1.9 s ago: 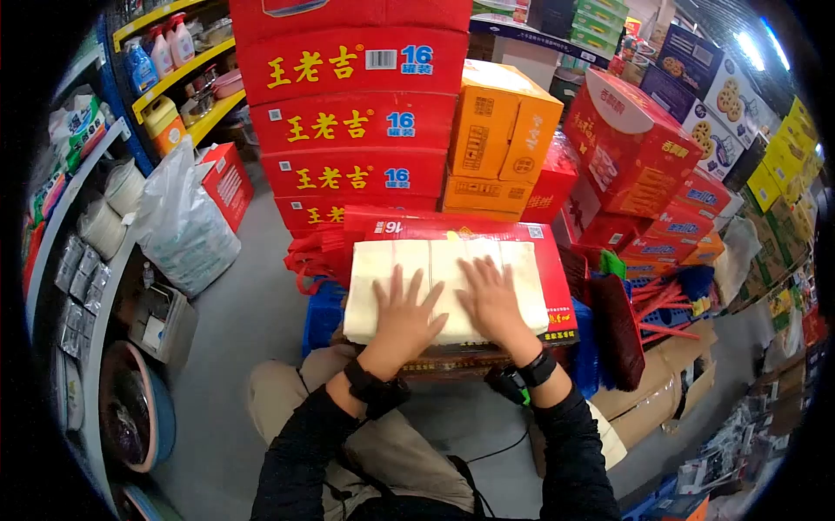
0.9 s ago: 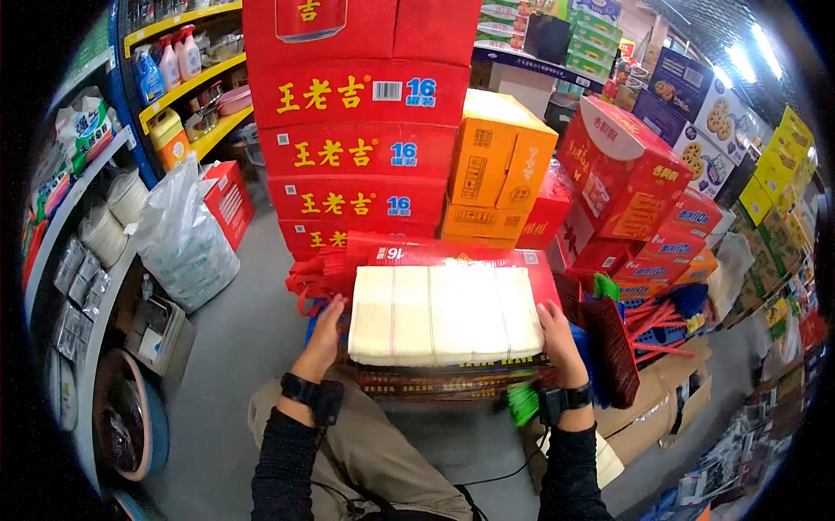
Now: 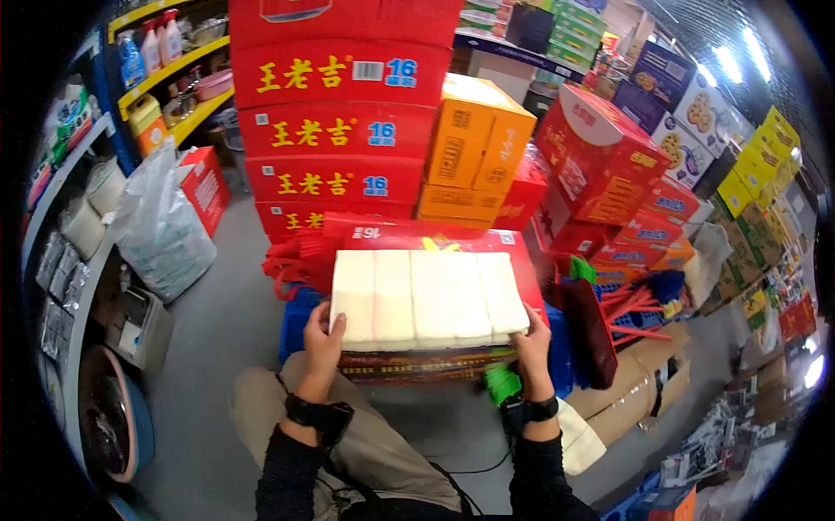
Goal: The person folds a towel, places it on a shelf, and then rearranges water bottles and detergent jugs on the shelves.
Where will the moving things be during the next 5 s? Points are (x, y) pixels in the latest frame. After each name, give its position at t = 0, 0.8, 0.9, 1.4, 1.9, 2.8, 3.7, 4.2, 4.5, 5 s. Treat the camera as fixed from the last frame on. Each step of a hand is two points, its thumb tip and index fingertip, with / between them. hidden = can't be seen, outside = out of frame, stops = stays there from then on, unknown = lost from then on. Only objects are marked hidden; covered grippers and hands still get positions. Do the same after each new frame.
left hand: (343, 315)/(333, 303) (395, 352)/(403, 318) (392, 350)/(401, 321) (367, 338)/(380, 320) (344, 339)/(360, 319) (338, 342)/(352, 307) (320, 336)/(325, 325) (343, 345)/(340, 348) (336, 344)/(332, 342) (335, 330)/(338, 310)
right hand: (508, 328)/(519, 303) (510, 345)/(502, 320) (510, 343)/(500, 320) (514, 333)/(509, 325) (516, 340)/(508, 327) (514, 336)/(504, 320) (357, 333)/(356, 303) (365, 314)/(369, 296) (365, 311)/(370, 293) (364, 313)/(370, 287)

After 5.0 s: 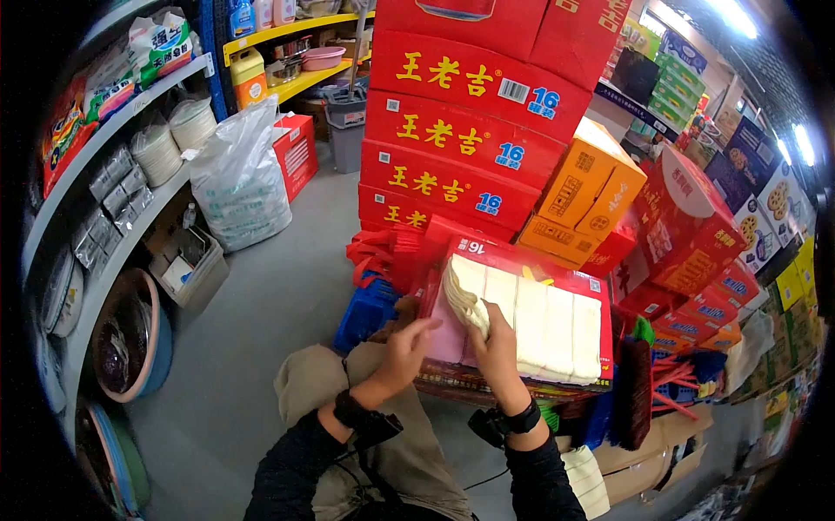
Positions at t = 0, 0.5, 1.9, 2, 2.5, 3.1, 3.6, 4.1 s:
left hand: (435, 336)/(439, 317) (461, 285)/(464, 268) (515, 350)/(528, 325) (507, 350)/(518, 324) (417, 283)/(432, 282) (390, 315)/(415, 324) (264, 327)/(284, 326) (236, 344)/(250, 342)
right hand: (469, 326)/(481, 303) (471, 358)/(470, 328) (555, 366)/(568, 347) (534, 359)/(546, 341) (620, 355)/(607, 344) (634, 418)/(612, 414) (535, 480)/(561, 474) (545, 488)/(568, 478)

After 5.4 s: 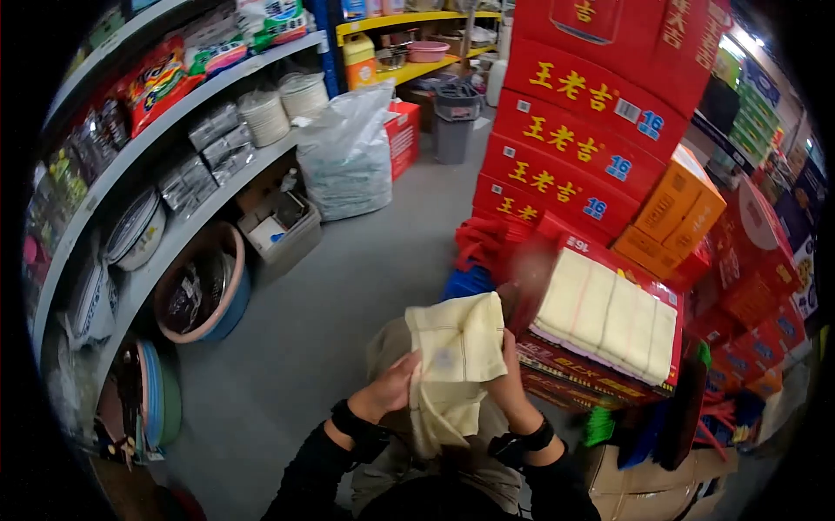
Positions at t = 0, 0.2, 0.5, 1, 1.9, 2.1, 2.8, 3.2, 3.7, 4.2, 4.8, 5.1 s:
cream striped towel: (451, 363) (418, 366) (426, 364) (426, 360) (433, 362) (431, 364) (426, 378) (426, 371) (418, 365) (400, 365) (417, 360) (423, 362)
left hand: (420, 353)/(446, 346) (413, 355)/(411, 326) (426, 391)/(430, 360) (387, 351)/(392, 339) (393, 352)/(393, 345) (419, 368)/(419, 338) (426, 365)/(439, 353) (393, 353)/(403, 337) (414, 330)/(419, 314) (326, 313)/(331, 302) (266, 312)/(274, 310) (267, 314)/(273, 308)
right hand: (473, 355)/(490, 325) (451, 361)/(475, 327) (438, 368)/(450, 328) (457, 365)/(451, 362) (472, 352)/(486, 318) (449, 353)/(455, 320) (422, 356)/(427, 339) (448, 377)/(467, 364) (413, 400)/(444, 347) (499, 378)/(494, 358) (543, 352)/(541, 342) (547, 353)/(549, 343)

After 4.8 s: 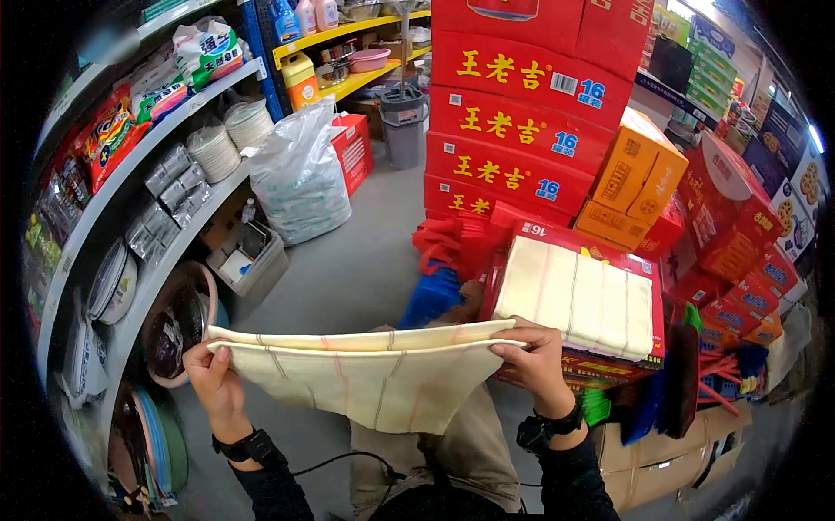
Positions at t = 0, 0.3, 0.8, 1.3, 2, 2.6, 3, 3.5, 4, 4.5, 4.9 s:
cream striped towel: (365, 375) (372, 375) (366, 377) (363, 381) (373, 382) (369, 378) (352, 386) (363, 382) (401, 385) (395, 262) (393, 204)
left hand: (218, 347)/(227, 344) (219, 349)/(226, 342) (226, 360)/(225, 345) (218, 367)/(221, 355) (225, 353)/(230, 346) (235, 353)/(229, 343) (252, 356)/(242, 350) (253, 354)/(242, 335) (225, 388)/(214, 373) (310, 256)/(314, 248) (315, 195)/(321, 194)
right hand: (493, 351)/(490, 340) (495, 352)/(495, 341) (495, 365)/(501, 354) (492, 377)/(493, 367) (492, 377)/(513, 368) (499, 367)/(505, 349) (505, 354)/(507, 344) (515, 340)/(515, 330) (574, 356)/(580, 338) (506, 276)/(500, 267) (507, 221)/(501, 226)

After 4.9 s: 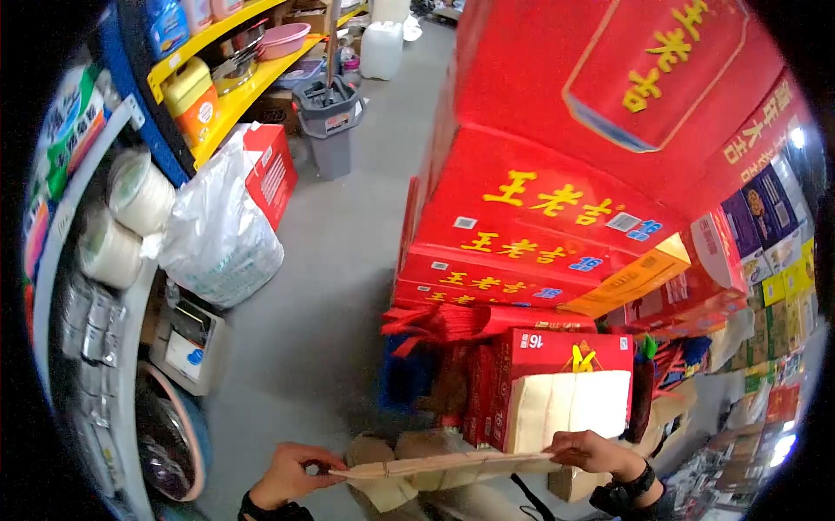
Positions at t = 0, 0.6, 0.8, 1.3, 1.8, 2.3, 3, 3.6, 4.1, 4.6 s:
cream striped towel: (444, 470) hidden hidden hidden (727, 493) (759, 427) (654, 424) (587, 407) (650, 464) (584, 414)
right hand: (555, 462)/(545, 457) (722, 485)/(719, 475) unknown

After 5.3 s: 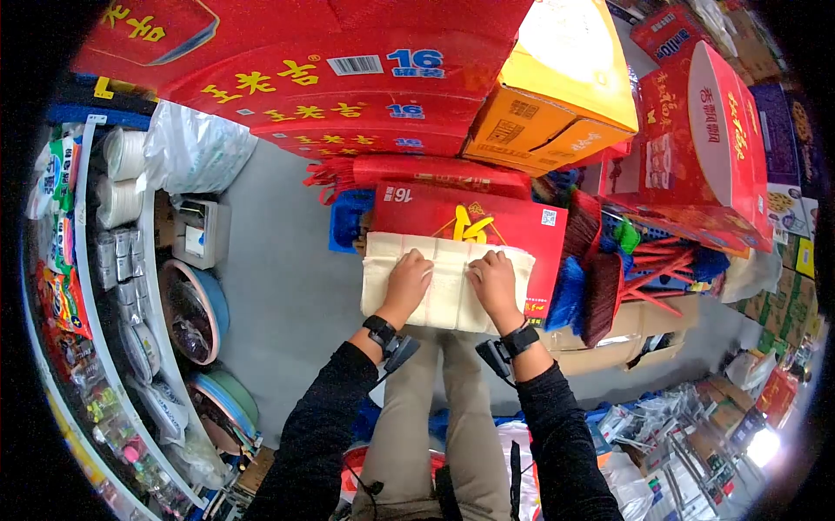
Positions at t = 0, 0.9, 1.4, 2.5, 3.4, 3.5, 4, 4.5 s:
left hand: (431, 273)/(430, 266) (425, 259)/(421, 258) (425, 263)/(421, 255) (367, 281)/(365, 280) (378, 252)/(374, 251) (379, 247)/(375, 247) (389, 249)/(388, 239) (422, 243)/(420, 238)
right hand: (473, 275)/(474, 268) (475, 263)/(481, 258) (480, 268)/(485, 264) (524, 288)/(521, 284) (534, 244)/(534, 249) (532, 237)/(534, 240) (530, 214)/(533, 205) (449, 235)/(449, 229)

